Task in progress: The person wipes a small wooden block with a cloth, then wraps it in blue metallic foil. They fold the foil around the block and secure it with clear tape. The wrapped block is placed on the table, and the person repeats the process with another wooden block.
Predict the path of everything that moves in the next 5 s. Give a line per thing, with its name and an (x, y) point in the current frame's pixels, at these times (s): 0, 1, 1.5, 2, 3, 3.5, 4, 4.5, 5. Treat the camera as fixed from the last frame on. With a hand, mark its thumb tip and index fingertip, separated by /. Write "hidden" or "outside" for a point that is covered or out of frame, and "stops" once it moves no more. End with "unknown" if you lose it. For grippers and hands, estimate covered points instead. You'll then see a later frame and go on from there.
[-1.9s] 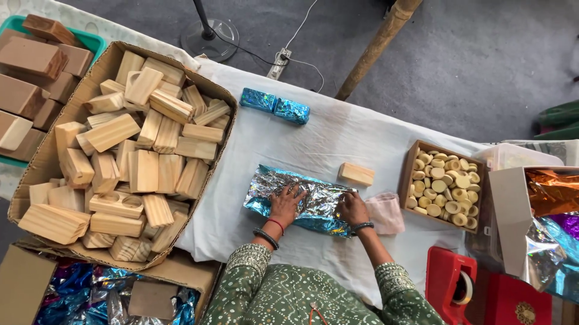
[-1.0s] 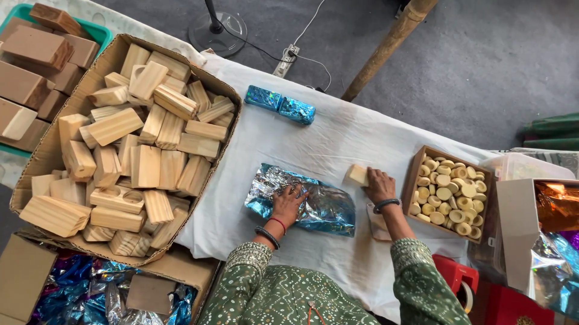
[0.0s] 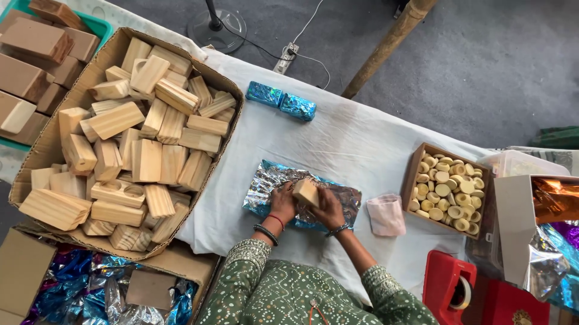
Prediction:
left hand: (299, 204)/(301, 187) (280, 226)/(286, 210) (280, 202)/(279, 199) (265, 210)/(265, 201) (303, 220)/(304, 196) (289, 204)/(289, 199) (291, 200)/(289, 195) (292, 198)/(287, 195) (289, 202)/(286, 192)
right hand: (309, 206)/(316, 185) (316, 216)/(319, 201) (329, 216)/(330, 212) (336, 229)/(336, 218) (334, 221)/(334, 213) (335, 217)/(338, 208) (318, 204)/(322, 203) (319, 202)/(321, 200) (308, 200)/(310, 194)

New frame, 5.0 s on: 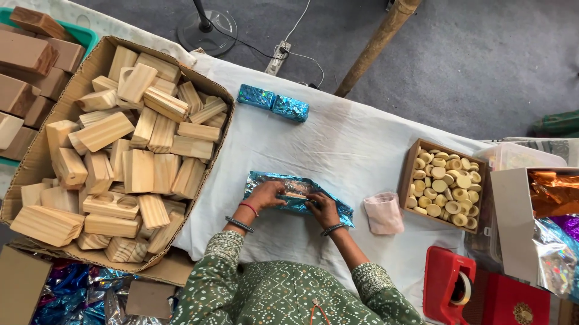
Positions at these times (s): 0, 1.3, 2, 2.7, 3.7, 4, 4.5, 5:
left hand: (286, 204)/(282, 194) (299, 223)/(299, 201) (299, 223)/(300, 201) (300, 220)/(298, 203) (280, 183)/(282, 184) (270, 189)/(272, 189) (288, 205)/(294, 194) (288, 205)/(292, 197)
right hand: (305, 201)/(307, 195) (318, 204)/(321, 197) (337, 200)/(341, 192) (302, 199)/(302, 197) (308, 206)/(301, 195) (308, 207)/(302, 197) (309, 210)/(302, 200) (339, 211)/(339, 208)

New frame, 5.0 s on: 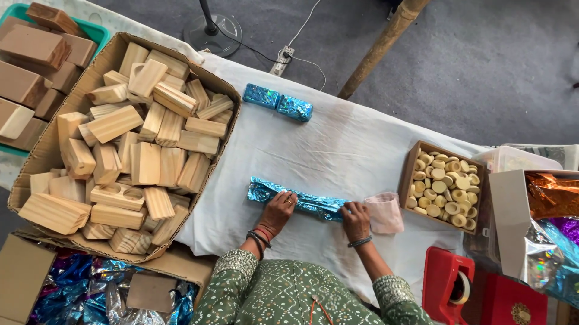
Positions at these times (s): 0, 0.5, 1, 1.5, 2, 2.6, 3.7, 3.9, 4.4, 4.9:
left hand: (290, 205)/(294, 196) (291, 205)/(294, 196) (273, 192)/(284, 178) (267, 200)/(273, 182) (235, 188)/(237, 182) (269, 198)/(268, 187) (295, 204)/(298, 198) stops
right hand: (341, 212)/(341, 209) (310, 212)/(305, 197) (308, 208)/(303, 200) (309, 209)/(303, 201) (309, 209)/(303, 201) (307, 209)/(301, 201) (311, 212)/(305, 203) (326, 216)/(323, 207) (343, 217)/(342, 211) (326, 219)/(319, 204)

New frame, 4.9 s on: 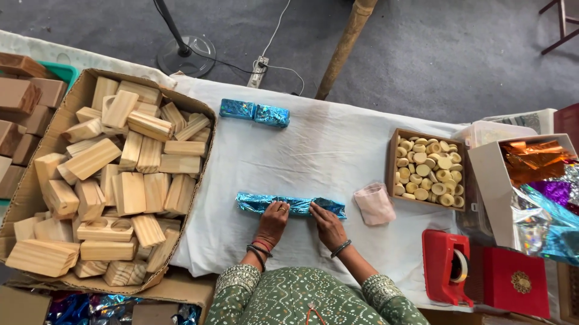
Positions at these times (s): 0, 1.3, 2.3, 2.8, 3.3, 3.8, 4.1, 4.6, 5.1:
left hand: (285, 212)/(288, 204) (287, 213)/(289, 203) (260, 199)/(262, 197) (274, 221)/(273, 211) (272, 209)/(269, 203) (257, 202)/(259, 200) (273, 212)/(267, 202) (266, 202)/(263, 199) (266, 212)/(262, 210)
right hand: (319, 221)/(310, 207) (310, 214)/(313, 206) (287, 201)/(296, 202) stops

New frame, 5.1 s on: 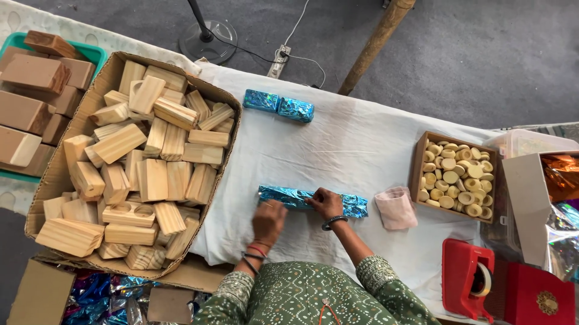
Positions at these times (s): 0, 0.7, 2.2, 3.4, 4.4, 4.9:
blue metallic foil sheet: (313, 201) (312, 202) (318, 203) (330, 205) stops
left hand: (285, 209)/(281, 206) (292, 209)/(295, 198) (283, 196)/(278, 192) (283, 194)/(284, 181) (319, 212)/(316, 185) (321, 215)/(317, 184)
right hand: (305, 199)/(315, 200) (304, 200)/(316, 200) (311, 205)/(295, 199) (312, 199)/(311, 199) (320, 198)/(328, 198) (323, 201)/(331, 203)

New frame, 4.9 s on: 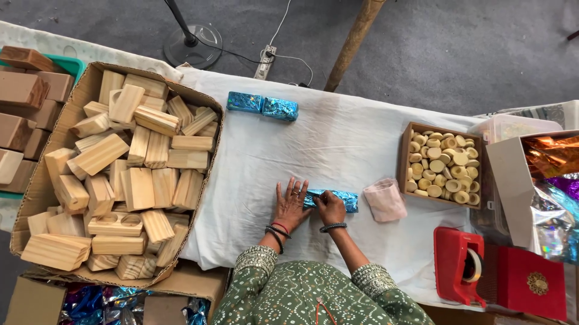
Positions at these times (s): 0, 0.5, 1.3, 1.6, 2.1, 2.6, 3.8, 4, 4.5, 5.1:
left hand: (312, 211)/(307, 180) (318, 213)/(313, 184) (318, 219)/(317, 187) stops
right hand: (314, 197)/(321, 198) (322, 201)/(324, 196) (325, 198)/(321, 182) (329, 195)/(329, 192) (331, 205)/(332, 202) (325, 208)/(325, 200) (327, 203)/(332, 197) (326, 204)/(324, 186) (334, 211)/(326, 201) (330, 204)/(345, 198)

